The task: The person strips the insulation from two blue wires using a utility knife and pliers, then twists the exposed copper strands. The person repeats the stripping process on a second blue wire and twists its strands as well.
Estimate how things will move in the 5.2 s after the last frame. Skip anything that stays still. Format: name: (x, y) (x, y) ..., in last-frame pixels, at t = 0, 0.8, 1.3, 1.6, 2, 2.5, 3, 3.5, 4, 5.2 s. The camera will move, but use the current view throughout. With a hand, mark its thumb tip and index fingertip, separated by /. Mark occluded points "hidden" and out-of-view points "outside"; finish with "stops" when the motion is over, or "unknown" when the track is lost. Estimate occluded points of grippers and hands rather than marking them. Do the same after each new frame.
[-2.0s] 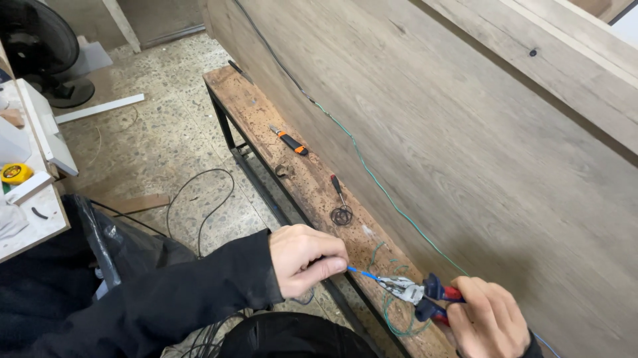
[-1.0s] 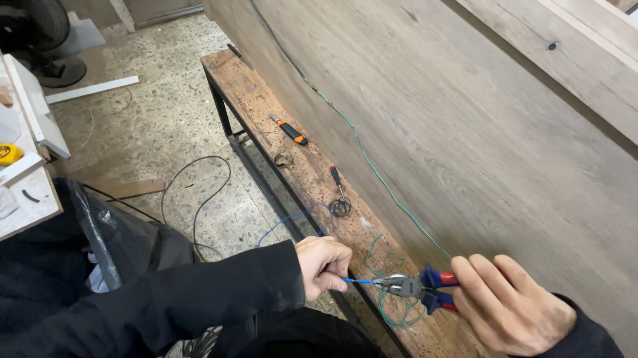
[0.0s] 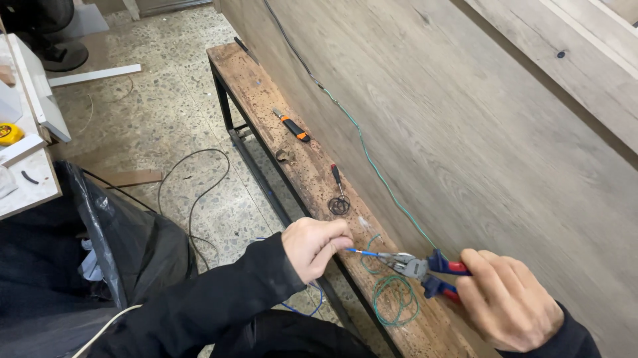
blue wire: (357, 251) (371, 250) (369, 253) (376, 240) (382, 236) (381, 226) (332, 140) (325, 128) (296, 101) (292, 118)
red and blue pliers: (429, 271) (443, 276) (459, 280) (462, 282) (457, 292) (455, 262) (579, 307) (364, 244) (333, 200) (326, 184)
left hand: (347, 244)/(346, 245) (359, 250)/(354, 242) (363, 235)/(341, 261) (361, 242)/(361, 230) (366, 225)/(367, 219) (366, 218)/(362, 207) (315, 133)/(317, 140) (315, 136)/(311, 118) (284, 97)/(288, 88) (256, 92)/(276, 84)
right hand: (459, 286)/(467, 272) (458, 301)/(458, 255) (503, 284)/(490, 275) (484, 301)/(493, 264) (479, 323)/(468, 281) (478, 297)/(486, 244) (599, 270)/(612, 251) (360, 259)/(347, 241) (327, 214)/(312, 208) (317, 199)/(314, 207)

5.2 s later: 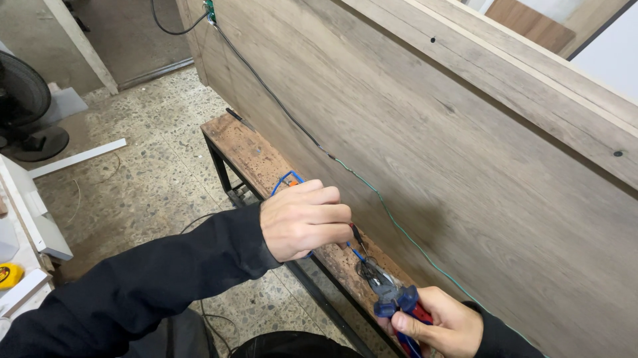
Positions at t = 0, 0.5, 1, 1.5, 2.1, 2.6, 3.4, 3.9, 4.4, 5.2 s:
blue wire: (352, 248) (361, 261) (378, 270) (391, 266) (440, 269) (479, 292) (472, 299) (474, 322) (404, 257) (377, 249)
red and blue pliers: (395, 299) (404, 304) (435, 292) (478, 285) (534, 300) (573, 357) (613, 335) (630, 347) outside (405, 303)
left hand: (322, 245)/(344, 237) (332, 255)/(348, 249) (352, 266)/(357, 263) (387, 255)/(372, 278) (416, 269)/(423, 251) (449, 282)/(458, 268) (456, 297)/(455, 295) (461, 321)/(461, 323) (398, 260)/(397, 260) (370, 253)/(372, 247)
right hand: (394, 322)/(388, 326) (398, 323)/(402, 332) (414, 310)/(435, 289) (503, 266)/(506, 261) (542, 323)/(556, 292) outside outside outside outside (401, 308)/(410, 317)

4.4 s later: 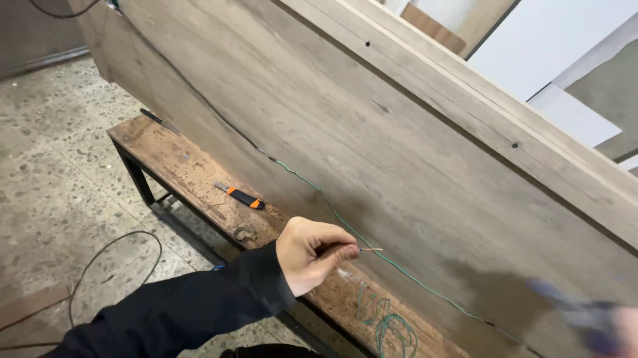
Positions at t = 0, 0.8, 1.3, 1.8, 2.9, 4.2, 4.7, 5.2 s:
blue wire: (359, 249) (333, 244) (311, 235) (231, 352) (188, 209) outside outside outside
red and blue pliers: (583, 316) (355, 288) (339, 282) (290, 276) (252, 269) hidden (244, 149) (244, 149)
orange and black utility knife: (243, 197) (243, 197) (243, 197) (243, 197) (243, 197) (269, 192) (269, 25) outside
left hand: (354, 252)/(352, 252) (327, 248)/(328, 242) (309, 242)/(311, 238) (149, 237)/(178, 243) (187, 213)/(200, 216) outside outside outside
right hand: (591, 326)/(596, 302) (351, 293)/(360, 300) (334, 282)/(332, 288) (277, 289)/(277, 291) (240, 278)/(242, 270) (276, 214)/(281, 210) (273, 62)/(293, 63) (261, 14)/(279, 5)

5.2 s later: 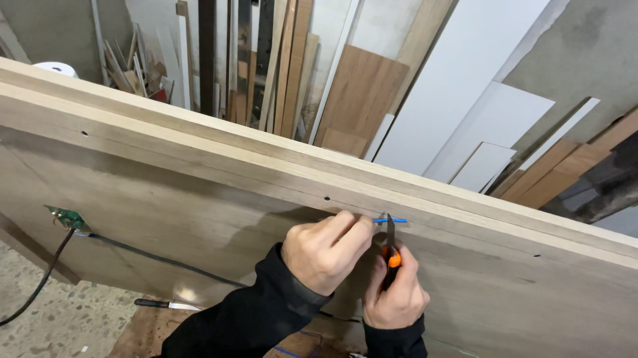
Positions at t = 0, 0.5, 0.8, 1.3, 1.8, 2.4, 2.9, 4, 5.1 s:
blue wire: (381, 220) (379, 217) (379, 219) (368, 224) (373, 228) (368, 229) (370, 230) (378, 236) (392, 235)
orange and black utility knife: (392, 261) (391, 257) (392, 257) (392, 257) (396, 258) (396, 257) (395, 256) (408, 262) (429, 264)
left hand: (367, 232)/(368, 220) (368, 234)/(368, 217) (366, 233)/(368, 217) (361, 226)/(351, 220) (357, 229)/(356, 228) (360, 230)/(352, 227) (354, 230)/(353, 232) (368, 240)/(364, 243) (386, 244)/(390, 248)
right hand: (380, 255)/(400, 241) (376, 252)/(398, 239) (377, 250)/(400, 239) (382, 251)/(402, 241) (388, 254)/(407, 244) (389, 254)/(406, 244) (389, 253)/(405, 243) (408, 262)/(419, 246) (439, 264)/(447, 250)

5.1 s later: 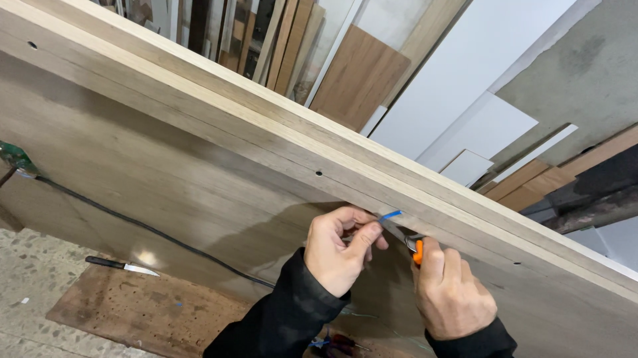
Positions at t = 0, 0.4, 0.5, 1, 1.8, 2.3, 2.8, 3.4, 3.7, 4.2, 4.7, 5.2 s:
blue wire: (385, 217) (389, 217) (390, 218) (391, 217) (387, 216) (386, 215) (381, 218) (384, 216) (385, 217) (364, 223) (269, 313) outside
orange and black utility knife: (417, 250) (424, 252) (425, 252) (430, 252) (427, 249) (426, 246) (422, 245) (423, 242) (424, 242) (449, 313) (340, 311) (280, 310)
left hand: (377, 225)/(380, 229) (384, 227)/(381, 227) (385, 227)/(382, 227) (383, 223)/(380, 223) (381, 222)/(383, 229) (375, 219)/(375, 221) (375, 222)/(383, 241) (375, 221)/(376, 223) (372, 219)/(381, 234) (352, 229)/(361, 245) (250, 320)/(254, 319) outside
right hand: (423, 252)/(434, 240) (432, 254)/(443, 246) (434, 252)/(446, 245) (437, 250)/(451, 243) (444, 256)/(449, 237) (440, 252)/(447, 233) (436, 248)/(445, 233) (440, 251)/(445, 234) (436, 246)/(446, 235) (422, 314)/(436, 296) (276, 310)/(279, 293) outside

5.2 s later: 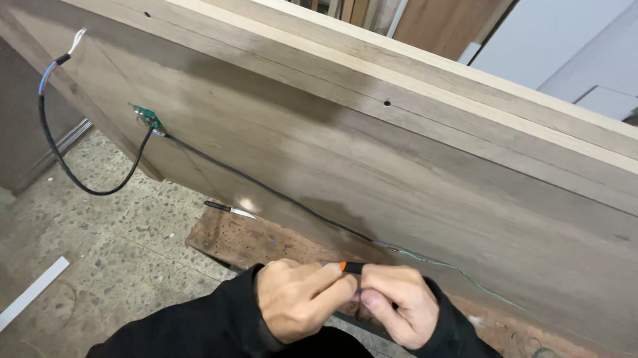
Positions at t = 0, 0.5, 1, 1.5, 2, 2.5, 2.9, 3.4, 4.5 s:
blue wire: (358, 292) (380, 328) (392, 328) (398, 338) outside outside outside outside outside
left hand: (339, 295)/(346, 282) (351, 331)/(366, 311) (362, 327)/(377, 308) (376, 348)/(396, 325) outside outside outside outside outside
right hand: (366, 297)/(366, 297) (400, 332)/(395, 347) (416, 333)/(402, 346) (409, 341)/(407, 343) outside outside outside outside outside

